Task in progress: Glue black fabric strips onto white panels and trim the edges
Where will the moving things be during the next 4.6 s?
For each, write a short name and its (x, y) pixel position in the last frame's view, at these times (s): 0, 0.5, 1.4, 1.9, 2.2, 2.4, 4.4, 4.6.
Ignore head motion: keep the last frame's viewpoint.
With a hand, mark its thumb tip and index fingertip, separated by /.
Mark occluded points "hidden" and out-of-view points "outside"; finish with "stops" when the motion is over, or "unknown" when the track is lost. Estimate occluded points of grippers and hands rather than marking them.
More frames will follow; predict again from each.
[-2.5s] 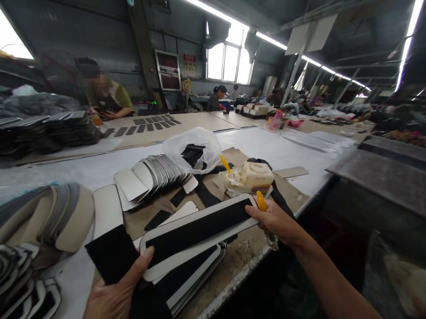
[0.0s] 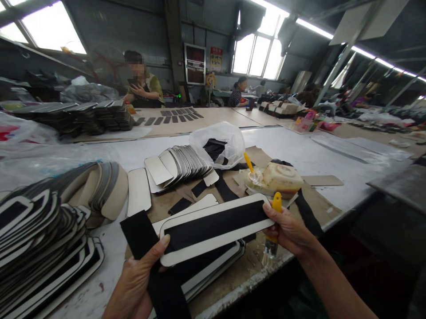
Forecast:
yellow-handled glue brush: (274, 226) (261, 215) (241, 215) (234, 215) (233, 216) (236, 233) (251, 166) (242, 171)
white panel with black strip: (216, 226) (208, 226) (187, 234) (184, 234) (182, 239) (184, 262) hidden hidden
bunch of black fabric strips: (148, 253) (138, 283) (114, 285) (111, 307) outside outside hidden hidden
left hand: (174, 240)/(172, 235) (150, 237)/(155, 247) (138, 255)/(140, 248) (125, 258)/(132, 246) (115, 269)/(124, 278) (115, 291)/(115, 312) unknown
right hand: (263, 206)/(266, 212) (245, 207)/(250, 215) (225, 208)/(234, 215) (220, 206)/(230, 212) (217, 211)/(228, 218) (221, 225)/(232, 237) (243, 167)/(246, 171) unknown

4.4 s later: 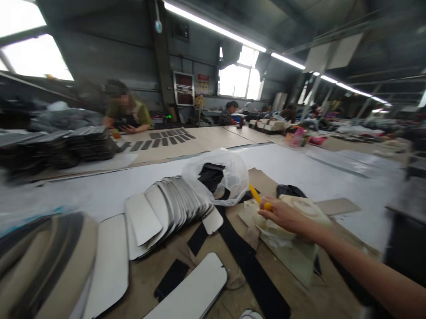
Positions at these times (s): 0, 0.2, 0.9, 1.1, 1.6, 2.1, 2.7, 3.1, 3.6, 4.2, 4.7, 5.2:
yellow-handled glue brush: (268, 207) (259, 219) (213, 286) outside outside (206, 296) (221, 285) outside (222, 282) outside outside hidden
white panel: (190, 292) (190, 292) (190, 292) (190, 292) (190, 292) (190, 292) (190, 292) (190, 292) (190, 292) outside outside outside

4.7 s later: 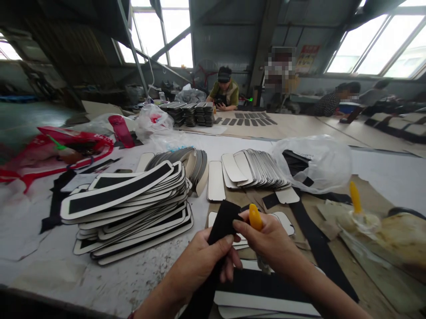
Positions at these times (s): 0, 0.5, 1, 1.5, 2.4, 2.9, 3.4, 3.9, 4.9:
yellow-handled glue brush: (258, 230) (266, 232) (293, 192) (258, 207) (218, 215) (239, 220) (274, 217) (268, 216) (288, 209)
white panel: (256, 223) (256, 223) (256, 223) (256, 223) (234, 216) (234, 216) (240, 219) (239, 219) (242, 216)
black fabric strip: (224, 226) (229, 221) (267, 194) (258, 227) (238, 227) (234, 221) (239, 224) (238, 225) (240, 221)
bunch of black fabric strips: (210, 275) (212, 282) (208, 242) (200, 218) (201, 217) (203, 219) (200, 221) (200, 222) (197, 217)
left hand: (237, 235)/(239, 252) (240, 232)/(243, 241) (219, 242)/(218, 265) (213, 218)/(209, 224) (211, 215)/(207, 226) (214, 219)/(208, 227) (213, 223)/(205, 229) (213, 225)/(203, 232) (213, 222)/(203, 228)
right hand: (234, 222)/(238, 230) (241, 214)/(252, 225) (282, 165)/(293, 171) (250, 216)/(257, 220) (220, 217)/(220, 218) (245, 219)/(245, 222) (269, 220)/(274, 221) (266, 219)/(270, 218) (283, 207)/(286, 211)

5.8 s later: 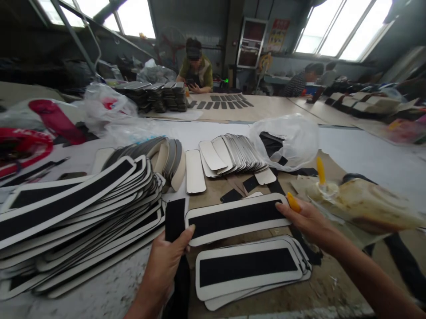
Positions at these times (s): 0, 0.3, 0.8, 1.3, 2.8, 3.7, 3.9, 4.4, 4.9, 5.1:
yellow-handled glue brush: (294, 205) (301, 209) (304, 213) (307, 214) (309, 229) (321, 241) (321, 241) (315, 244) (329, 204) (288, 196)
white panel: (238, 218) (245, 221) (239, 225) (237, 225) (243, 244) (251, 245) (250, 244) (256, 264) (251, 266) (251, 266)
black fabric strip: (238, 218) (245, 221) (239, 225) (237, 225) (243, 244) (251, 245) (250, 244) (256, 264) (251, 266) (251, 266)
bunch of black fabric strips: (175, 226) (176, 234) (175, 234) (178, 232) (181, 248) (182, 243) (179, 247) (186, 266) (189, 223) (192, 221)
left hand: (194, 227)/(185, 238) (197, 232)/(189, 239) (201, 232)/(195, 234) (199, 230)/(194, 230) (204, 248)/(199, 237) (199, 239)/(201, 230) (201, 245)/(200, 232) (203, 271)/(198, 285) (207, 224)/(198, 235) (207, 222)/(200, 239)
right hand: (276, 205)/(278, 213) (282, 209)/(288, 219) (289, 212)/(292, 222) (288, 214)/(290, 222) (287, 225)/(285, 232) (294, 233)/(297, 241) (293, 230)/(294, 238) (296, 243)/(301, 259) (328, 191)/(316, 201) (289, 181)/(279, 195)

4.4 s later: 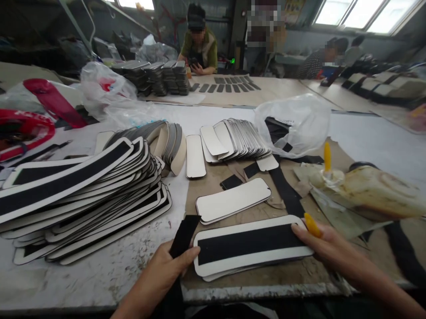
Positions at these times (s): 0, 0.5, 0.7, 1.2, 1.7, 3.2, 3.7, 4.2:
yellow-handled glue brush: (313, 228) (333, 189) (289, 180) (232, 193) (262, 185) (334, 185) (351, 197) (263, 194)
bunch of black fabric strips: (183, 242) (187, 204) (190, 202) (190, 204) (189, 205) hidden hidden (187, 204)
left hand: (199, 247)/(195, 258) (205, 205)/(197, 216) (205, 204)/(199, 219) (200, 207)/(196, 220) (200, 207)/(195, 221) unknown
right hand: (292, 227)/(297, 241) (333, 176)/(319, 187) (292, 165)/(280, 179) (230, 188)/(233, 193) (258, 183)/(260, 186) (316, 183)/(317, 184) (338, 195)/(336, 194) (265, 190)/(263, 190)

